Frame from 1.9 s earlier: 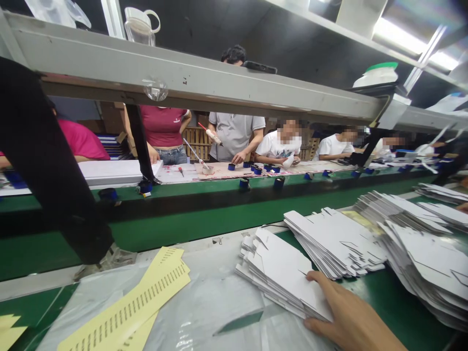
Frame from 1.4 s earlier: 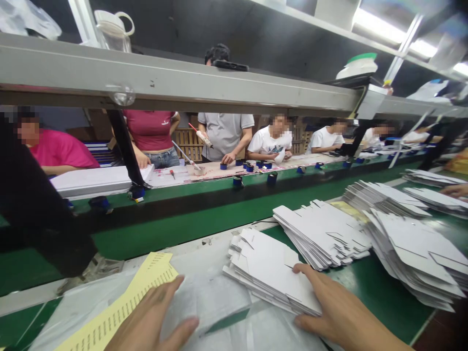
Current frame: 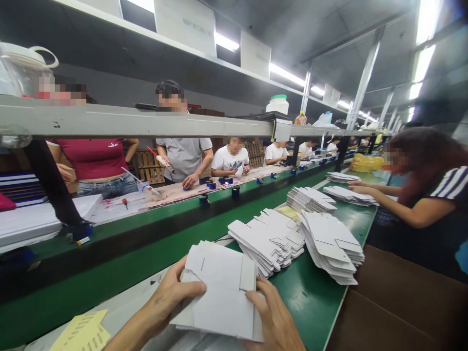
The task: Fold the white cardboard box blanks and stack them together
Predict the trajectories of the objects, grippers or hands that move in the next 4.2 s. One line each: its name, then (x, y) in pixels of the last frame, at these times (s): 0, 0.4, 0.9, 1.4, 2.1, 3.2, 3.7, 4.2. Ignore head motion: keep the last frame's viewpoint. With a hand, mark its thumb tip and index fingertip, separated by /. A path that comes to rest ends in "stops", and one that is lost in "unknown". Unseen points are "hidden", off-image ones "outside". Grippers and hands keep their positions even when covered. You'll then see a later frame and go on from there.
stack of white cardboard box blanks: (218, 291) (195, 303) (201, 305) (203, 296) (217, 269) (249, 237) (358, 218) (369, 218)
left hand: (207, 284)/(207, 256) (170, 323)/(166, 265) (184, 323)/(177, 281) (193, 320)/(186, 282) (193, 269)/(168, 216) (245, 218)/(222, 203) (249, 228)/(242, 226) (246, 225)/(246, 228)
right hand: (249, 327)/(245, 294) (225, 344)/(249, 258) (220, 331)/(239, 266) (222, 313)/(225, 291) (231, 286)/(234, 253) (259, 225)/(256, 212) (365, 204)/(360, 197) (376, 207)/(373, 200)

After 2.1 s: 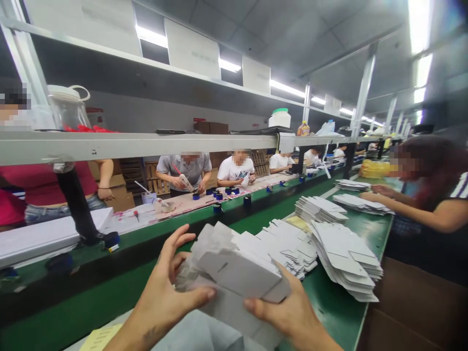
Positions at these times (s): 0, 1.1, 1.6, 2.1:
stack of white cardboard box blanks: (234, 281) (263, 249) (371, 231) (383, 231)
left hand: (212, 280)/(187, 229) (258, 231)/(234, 215) (260, 240)/(253, 238) (257, 237)/(257, 240)
right hand: (249, 298)/(248, 266) (272, 238)/(267, 224) (377, 216)/(372, 209) (388, 219)/(385, 212)

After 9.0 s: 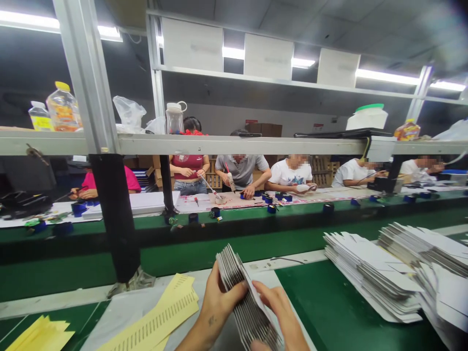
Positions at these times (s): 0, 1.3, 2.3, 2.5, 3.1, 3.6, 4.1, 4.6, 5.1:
stack of white cardboard box blanks: (247, 300) (263, 304) (236, 305) (231, 303) (229, 305) (234, 302) (233, 304) (235, 310) (215, 295)
left hand: (246, 282)/(237, 261) (259, 272)/(246, 259) (232, 272)/(232, 260) (226, 273)/(231, 258) (226, 275)/(232, 257) (235, 279)/(238, 263) (242, 284)/(243, 257) (249, 288)/(244, 255) unknown

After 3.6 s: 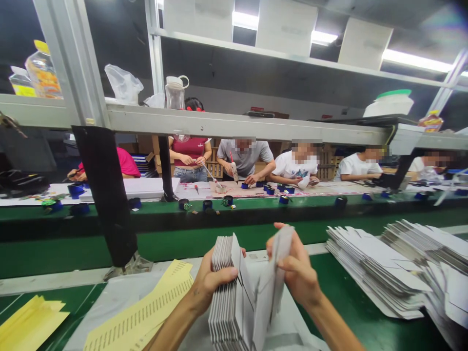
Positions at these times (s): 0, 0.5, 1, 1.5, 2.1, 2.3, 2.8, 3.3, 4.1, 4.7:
stack of white cardboard box blanks: (235, 294) (235, 297) (237, 305) (214, 284) (231, 278) (238, 275) (247, 277) (228, 276) (238, 246) (237, 266)
left hand: (237, 272)/(241, 254) (245, 278)/(246, 248) (253, 283)/(248, 246) unknown
right hand: (280, 259)/(276, 229) (247, 279)/(250, 239) (256, 283)/(252, 241) (245, 258)/(242, 250) (254, 263)/(253, 247) (259, 271)/(265, 236) (258, 285)/(261, 236) (257, 269)/(259, 237) (282, 263)/(267, 234) (252, 299)/(250, 249)

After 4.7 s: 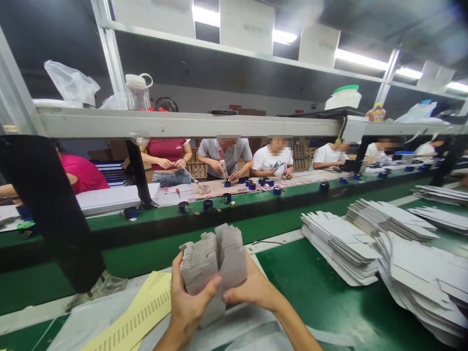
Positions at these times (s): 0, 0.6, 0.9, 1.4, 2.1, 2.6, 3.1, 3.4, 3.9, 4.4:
stack of white cardboard box blanks: (212, 268) (199, 266) (201, 268) (216, 290) (226, 293) (228, 293) (228, 296) (224, 301) (230, 322) (238, 328)
left hand: (218, 271)/(191, 251) (189, 264)/(175, 245) (189, 266)/(176, 244) (199, 267)/(201, 246) (208, 263)/(212, 276) (206, 264)/(209, 274) (201, 262)/(205, 277) (197, 264)/(204, 261) (203, 317)/(209, 277) (216, 342)/(220, 284)
right hand: (226, 300)/(226, 248) (208, 279)/(224, 227) (204, 285)/(214, 239) (244, 305)/(223, 266) (244, 307)/(224, 262) (235, 279)/(234, 265) (236, 312)/(230, 267) (235, 303)/(232, 261) (233, 306)/(227, 282) (228, 310)/(226, 277)

